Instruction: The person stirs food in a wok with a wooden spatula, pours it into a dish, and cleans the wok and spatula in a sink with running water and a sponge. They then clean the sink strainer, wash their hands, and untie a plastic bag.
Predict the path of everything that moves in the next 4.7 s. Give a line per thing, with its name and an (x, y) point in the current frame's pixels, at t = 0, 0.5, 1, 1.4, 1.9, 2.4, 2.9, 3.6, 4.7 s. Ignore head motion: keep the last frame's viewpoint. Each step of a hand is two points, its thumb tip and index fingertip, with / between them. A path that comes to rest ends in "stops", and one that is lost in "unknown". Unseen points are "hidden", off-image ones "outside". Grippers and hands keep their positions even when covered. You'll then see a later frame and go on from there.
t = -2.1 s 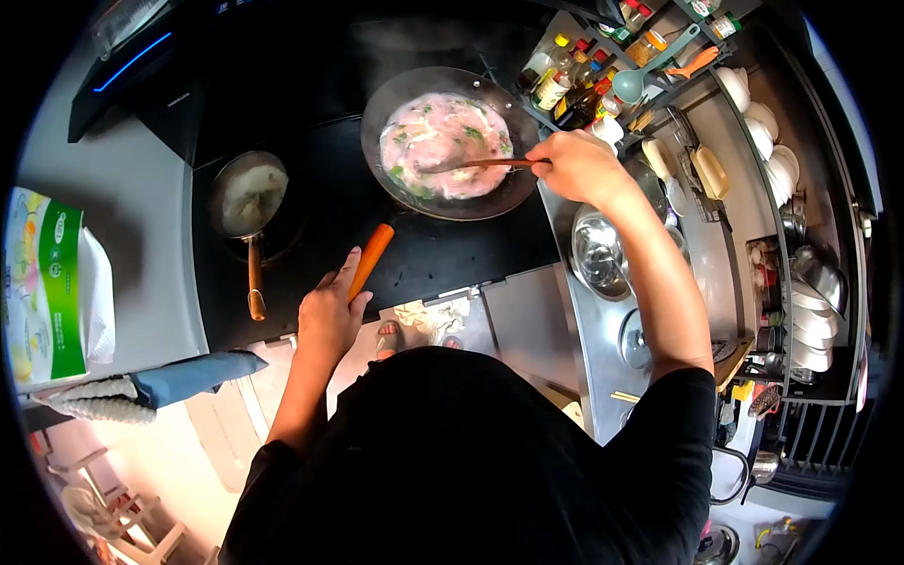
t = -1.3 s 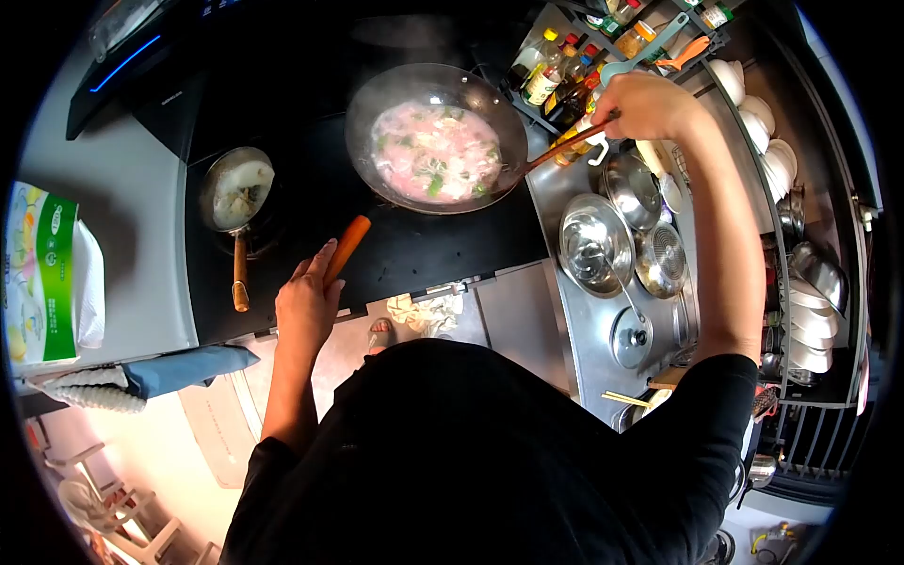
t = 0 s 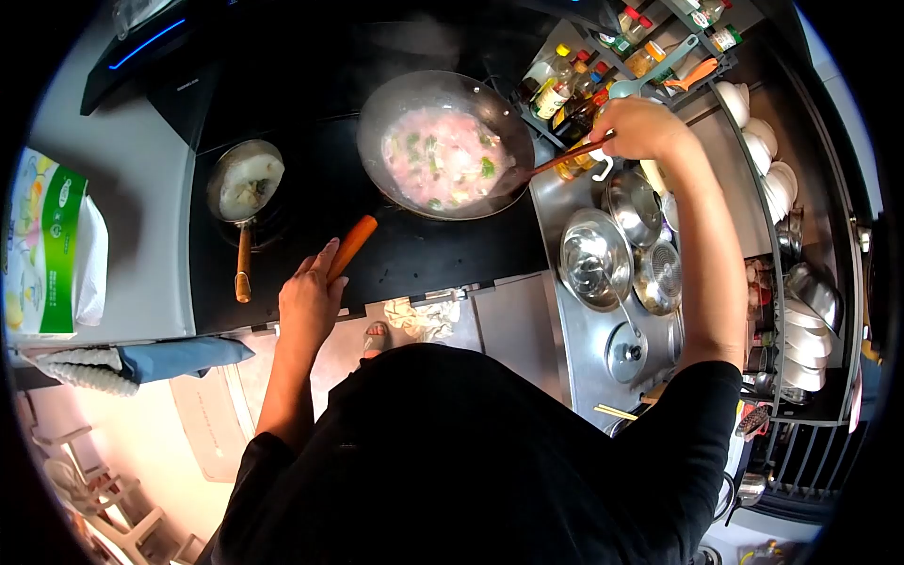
wooden spatula: (554, 161) (485, 138) (545, 163) (488, 173) (474, 128) (563, 151) (500, 125) (511, 190) (535, 175)
right hand: (608, 151)/(599, 138) (530, 139)/(527, 134) (615, 145)/(611, 134) (532, 173)/(532, 167) (522, 123)/(520, 121) (622, 146)/(611, 132) (556, 128)/(540, 116) (577, 169)/(567, 163) (598, 154)/(593, 156)

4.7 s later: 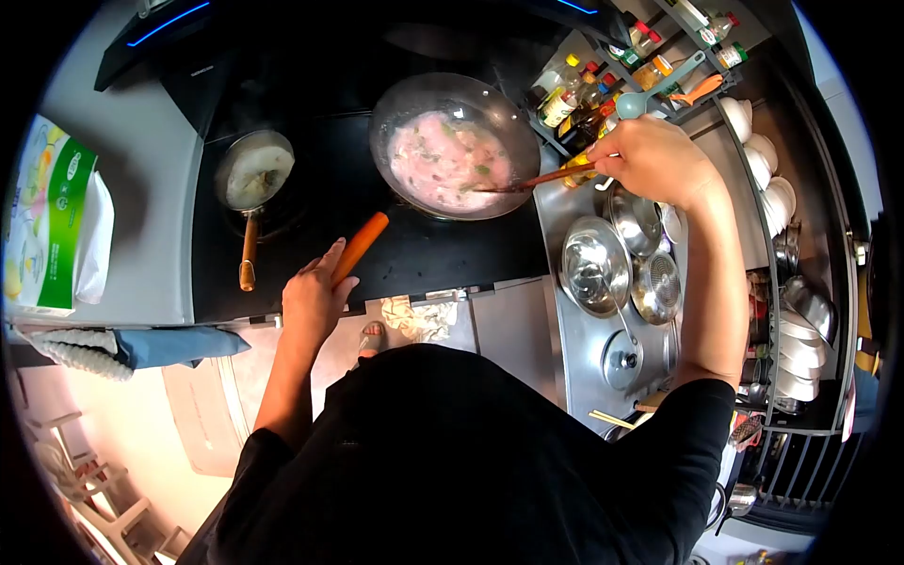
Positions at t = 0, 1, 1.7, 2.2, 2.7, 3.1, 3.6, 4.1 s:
wooden spatula: (545, 178) (529, 140) (521, 191) (516, 201) (518, 200) (513, 199) (511, 196) (542, 208)
left hand: (351, 282)/(340, 238) (320, 272)/(308, 256) (276, 328)/(284, 328) (273, 315)/(280, 318) (268, 319)/(283, 324) (274, 317)/(281, 320) (265, 323)/(289, 319) (353, 360)/(350, 353)
right hand: (607, 161)/(602, 163) (592, 141)/(584, 126) (594, 267)/(584, 245) (562, 287)/(564, 263) (561, 284)/(565, 263) (558, 286)/(561, 265) (559, 286)/(563, 264) (573, 294)/(580, 265)

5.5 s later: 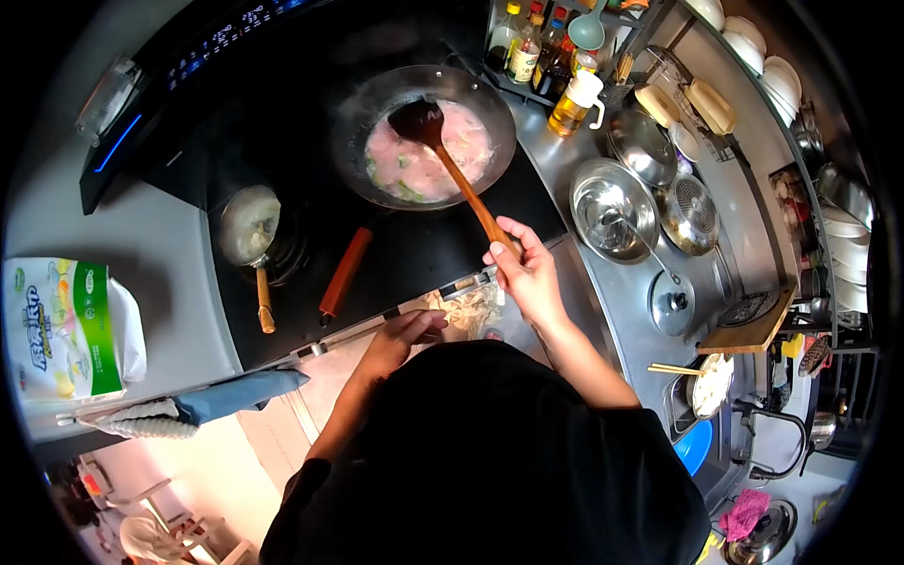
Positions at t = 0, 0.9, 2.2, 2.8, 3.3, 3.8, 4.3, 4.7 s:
wooden spatula: (458, 178) (410, 220) (487, 118) (472, 108) (459, 66) (404, 87) (434, 139) (471, 168)
left hand: (424, 312)/(442, 315) (446, 264)/(460, 264) (349, 296)/(327, 265) stops
right hand: (492, 244)/(497, 224) (487, 300)/(488, 294) (547, 94)/(537, 84) (539, 83)/(520, 73) (509, 40)/(493, 38) (453, 54)/(438, 58) (529, 105)/(501, 103) (557, 138)/(533, 137)

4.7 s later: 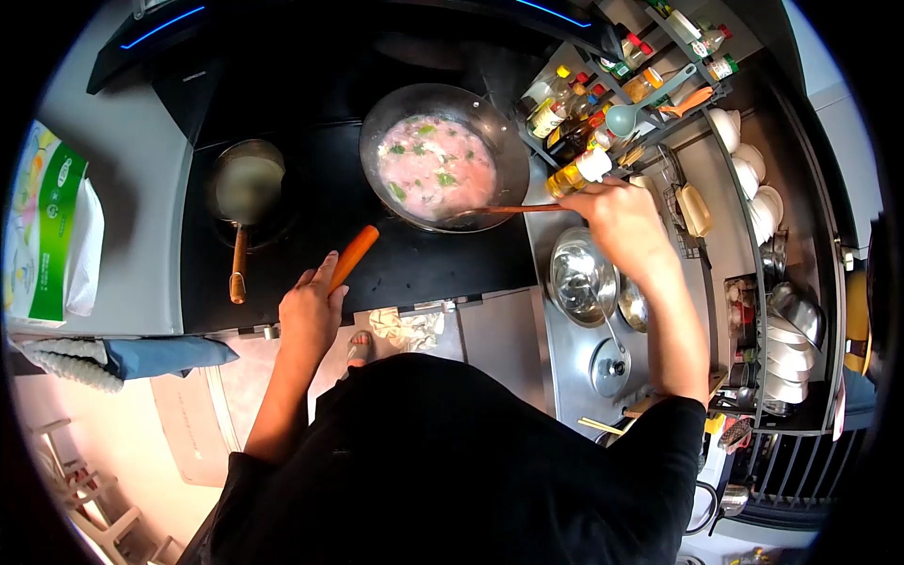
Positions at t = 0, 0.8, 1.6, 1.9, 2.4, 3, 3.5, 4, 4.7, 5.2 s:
wooden spatula: (511, 210) (528, 156) (502, 145) (474, 142) (487, 185) (534, 213) (500, 202) (498, 189) (487, 202) (518, 187)
right hand: (595, 213)/(574, 205) (576, 188)/(566, 172) (555, 184)/(551, 171) (522, 169)/(508, 153) (549, 238)/(534, 214) (602, 272)/(595, 252) (550, 274)/(544, 246) (538, 267)/(537, 239) (522, 253)/(518, 243) (541, 246)/(542, 231)

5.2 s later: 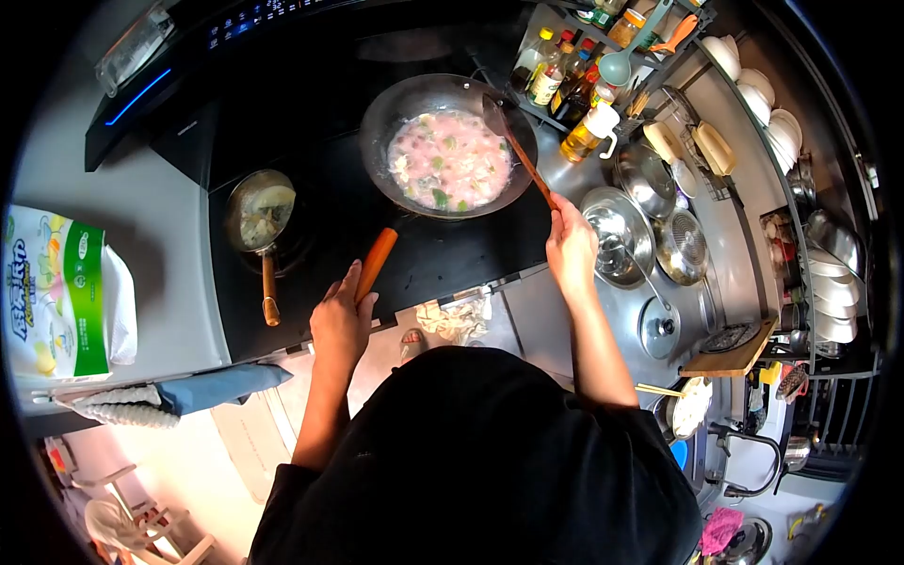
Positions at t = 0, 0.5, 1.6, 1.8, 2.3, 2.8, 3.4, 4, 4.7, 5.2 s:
dark wok with wooden handle: (449, 145) (448, 147) (462, 152) (466, 153) (469, 156) (475, 156) (475, 155) (463, 147) (469, 149) (503, 184)
wooden spatula: (524, 158) (504, 157) (468, 214) stops
silver stove knob: (484, 290) (484, 290) (489, 293) (487, 293) (483, 290) (484, 289) (484, 290) (481, 291) (514, 293) hidden
left hand: (371, 297)/(356, 261) (371, 297)/(356, 260) (376, 295)/(357, 256) (381, 297)/(355, 255) (380, 298)/(350, 258) (385, 294)/(355, 257) (389, 292)/(359, 256) (398, 273)/(373, 251) (419, 280)/(405, 277) (453, 327)/(440, 324)
right hand: (557, 214)/(555, 198) (544, 215)/(542, 195) (475, 298)/(496, 284) (488, 287)/(489, 292) (496, 287)/(483, 298) (477, 292)/(484, 291) (475, 296)/(490, 294) (494, 284)/(476, 297) (598, 260)/(607, 267) (629, 281)/(626, 288)

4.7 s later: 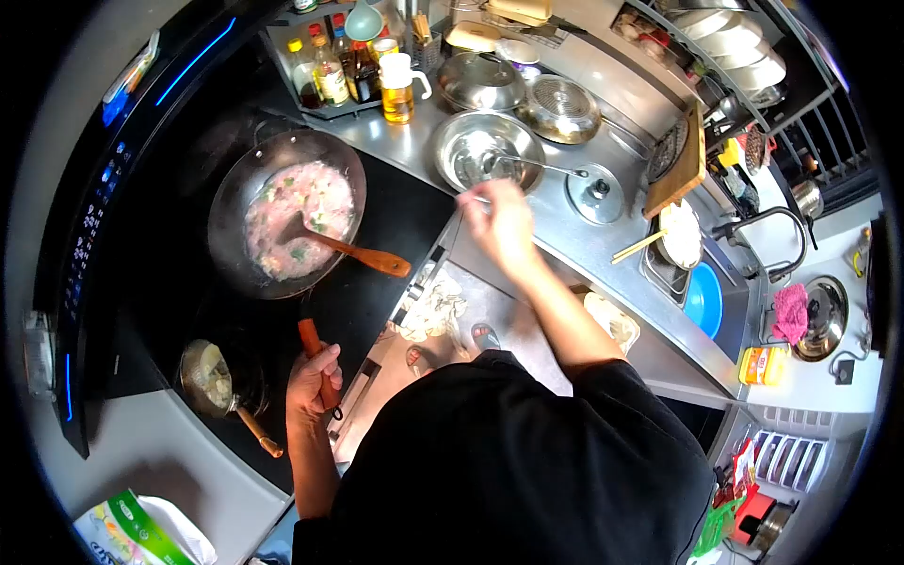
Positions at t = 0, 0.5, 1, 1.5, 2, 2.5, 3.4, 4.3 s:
dark wok with wooden handle: (287, 213) (330, 218) (393, 192) (461, 157) (478, 140) (486, 130) (493, 118) (510, 114)
wooden spatula: (343, 247) (343, 247) (423, 231) (469, 201) (474, 194) (481, 196) (485, 195) (544, 172)
large steel bowl: (487, 153) (493, 158) (519, 173) stops
left hand: (336, 346)/(326, 350) (388, 362)/(377, 367) (437, 356)/(425, 360) (474, 319)/(463, 324) (479, 298)/(469, 297) (485, 290)/(476, 289) (482, 282)/(473, 282) (480, 278)/(464, 275)
right hand: (464, 204)/(480, 200) (529, 182)/(531, 189) (569, 209)/(571, 214) (543, 248)/(556, 206) (548, 241)/(546, 219) (558, 240)/(557, 217) (569, 244)/(567, 221) (619, 196)/(613, 184)

